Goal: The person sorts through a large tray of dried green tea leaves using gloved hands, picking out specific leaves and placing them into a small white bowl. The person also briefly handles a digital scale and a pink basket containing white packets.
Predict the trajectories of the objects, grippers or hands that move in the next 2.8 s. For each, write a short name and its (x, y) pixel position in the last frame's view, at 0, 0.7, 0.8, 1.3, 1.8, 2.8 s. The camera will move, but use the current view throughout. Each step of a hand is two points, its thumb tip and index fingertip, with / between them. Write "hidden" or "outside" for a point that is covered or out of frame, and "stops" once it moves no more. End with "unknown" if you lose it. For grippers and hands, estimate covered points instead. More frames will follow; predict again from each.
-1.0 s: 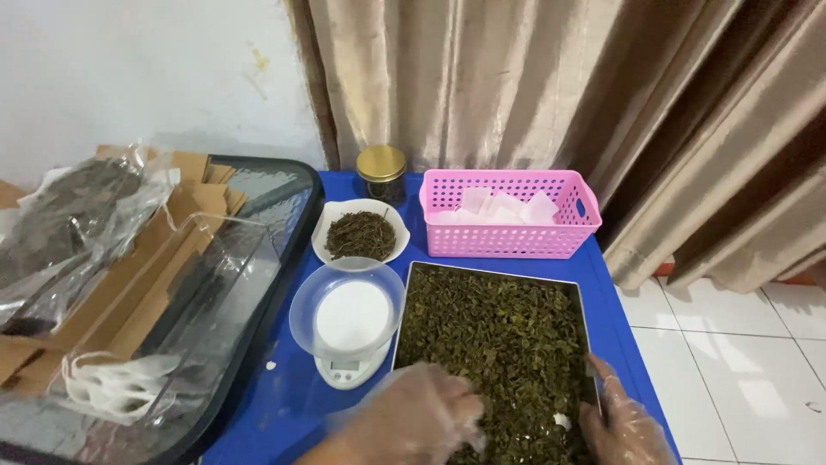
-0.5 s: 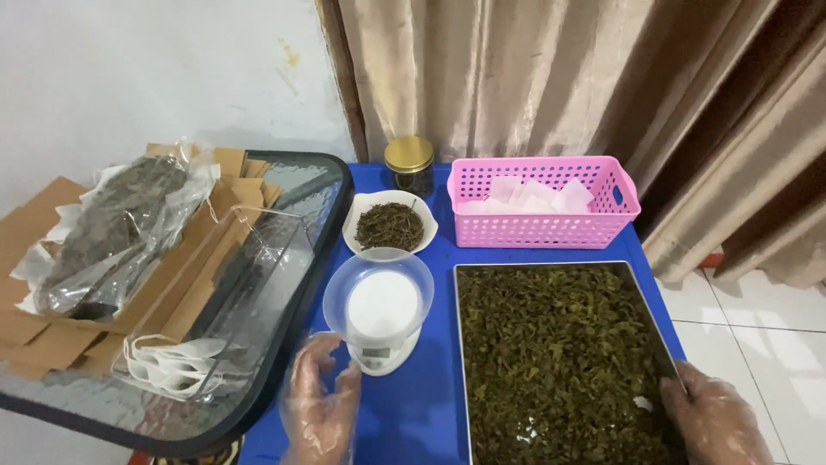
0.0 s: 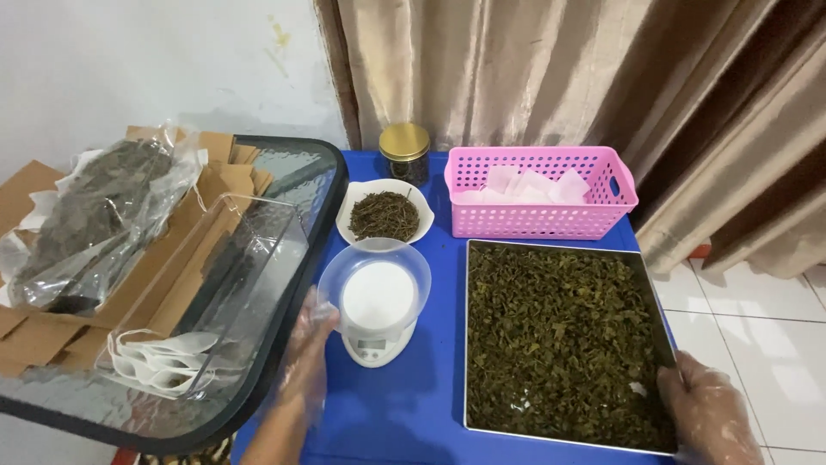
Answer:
left hand: (336, 310)/(310, 286) (326, 296)/(333, 274) (335, 280)/(343, 262) (342, 271)/(349, 257) (348, 283)/(353, 272) (355, 269)/(359, 252)
right hand: (662, 371)/(649, 363) (661, 353)/(688, 333) (619, 313)/(640, 283) (412, 283)/(414, 252) (417, 287)/(414, 268) (423, 268)/(427, 239)

